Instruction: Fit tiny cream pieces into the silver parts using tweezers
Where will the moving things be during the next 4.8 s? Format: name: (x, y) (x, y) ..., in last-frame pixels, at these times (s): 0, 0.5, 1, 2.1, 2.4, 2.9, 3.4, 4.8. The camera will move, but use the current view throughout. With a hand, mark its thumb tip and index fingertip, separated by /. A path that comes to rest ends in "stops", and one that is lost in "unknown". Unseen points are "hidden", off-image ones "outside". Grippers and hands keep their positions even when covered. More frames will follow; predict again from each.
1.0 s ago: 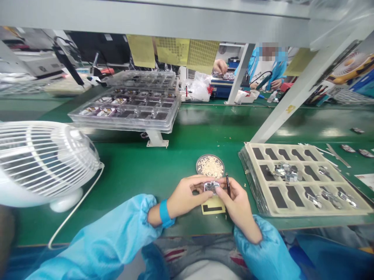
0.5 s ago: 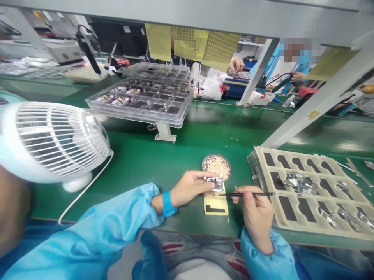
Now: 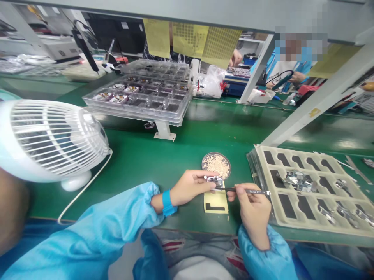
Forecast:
black tweezers: (245, 191) (243, 188) (243, 190) (243, 194) (230, 193) (238, 185) (239, 188) (230, 196)
purple and silver housing: (214, 183) (216, 186) (216, 185) (221, 198) (217, 189) (197, 133) (179, 133) (179, 133)
left hand: (218, 187)/(219, 175) (219, 191)/(220, 178) (219, 192)/(220, 177) (216, 197)/(226, 193) (211, 189)/(222, 186) (203, 135)/(201, 126) (134, 81)/(129, 80) (208, 188)/(217, 186)

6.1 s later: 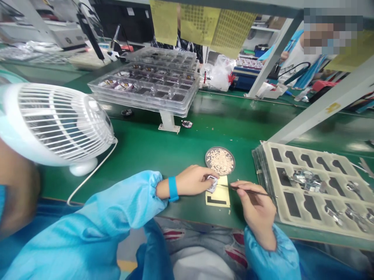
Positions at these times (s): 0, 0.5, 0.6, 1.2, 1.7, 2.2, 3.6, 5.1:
black tweezers: (244, 190) (244, 189) (244, 189) (244, 199) (243, 193) (293, 208) (247, 183) (242, 183)
purple and silver housing: (212, 184) (213, 183) (212, 183) (213, 183) (215, 183) (211, 173) (215, 188) (219, 179)
left hand: (213, 181)/(220, 180) (213, 181)/(219, 179) (213, 181)/(219, 179) (216, 180)/(220, 178) (217, 179)/(225, 176) (214, 174)/(216, 168) (222, 178)/(222, 182) (220, 185)/(224, 171)
right hand: (240, 191)/(241, 189) (235, 190)/(234, 188) (235, 190)/(234, 188) (235, 195)/(234, 192) (235, 194)/(235, 191) (291, 206)/(271, 212) (230, 179)/(231, 180) (227, 179)/(231, 182)

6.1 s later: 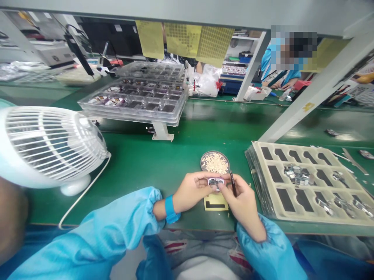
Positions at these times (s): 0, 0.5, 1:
left hand: (221, 189)/(221, 177) (219, 188)/(221, 181) (216, 182)/(220, 180)
right hand: (220, 184)/(222, 177) (219, 187)/(220, 190) (219, 191)/(219, 187)

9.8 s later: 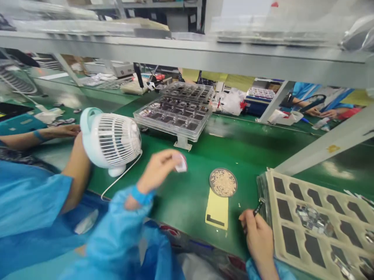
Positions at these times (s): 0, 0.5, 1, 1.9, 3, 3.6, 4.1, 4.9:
black tweezers: (256, 210) (230, 208) (233, 210) (232, 209) (232, 208) (230, 209) (234, 210) (242, 214)
purple and silver housing: (180, 162) (209, 200) (209, 202) (206, 203) (206, 203) (205, 204) (205, 203) (214, 204)
left hand: (182, 155)/(183, 157) (210, 198)/(214, 196) (210, 199)/(215, 196) outside outside/(212, 267) (206, 216)/(212, 196) (206, 214)/(211, 198) (216, 202)/(219, 199)
right hand: (244, 211)/(239, 219) (219, 210)/(219, 210) (222, 210)/(222, 212) (223, 209)/(222, 210) (223, 209)/(222, 210) (220, 209)/(220, 211) (225, 210)/(224, 212) (231, 211)/(229, 209)

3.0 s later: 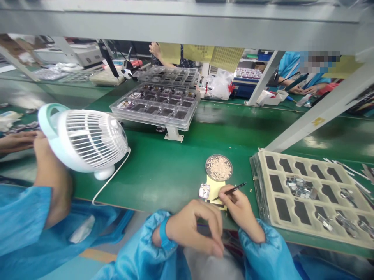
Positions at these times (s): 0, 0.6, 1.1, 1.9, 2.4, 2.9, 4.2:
black tweezers: (230, 191) (228, 192) (232, 193) (239, 196) (240, 196) (239, 194) (322, 189)
purple and silver housing: (204, 191) (204, 192) (203, 191) (212, 190) stops
left hand: (228, 262)/(217, 250) (206, 202)/(210, 183) (206, 201)/(209, 185) (214, 189)/(217, 185) (214, 189)/(217, 185) (214, 186)/(217, 184) (218, 189)/(214, 186)
right hand: (221, 194)/(220, 195) (219, 195)/(219, 196) (223, 195)/(223, 196) (229, 194)/(227, 193) (227, 194)/(225, 192) (228, 194)/(227, 192) (309, 191)/(309, 189)

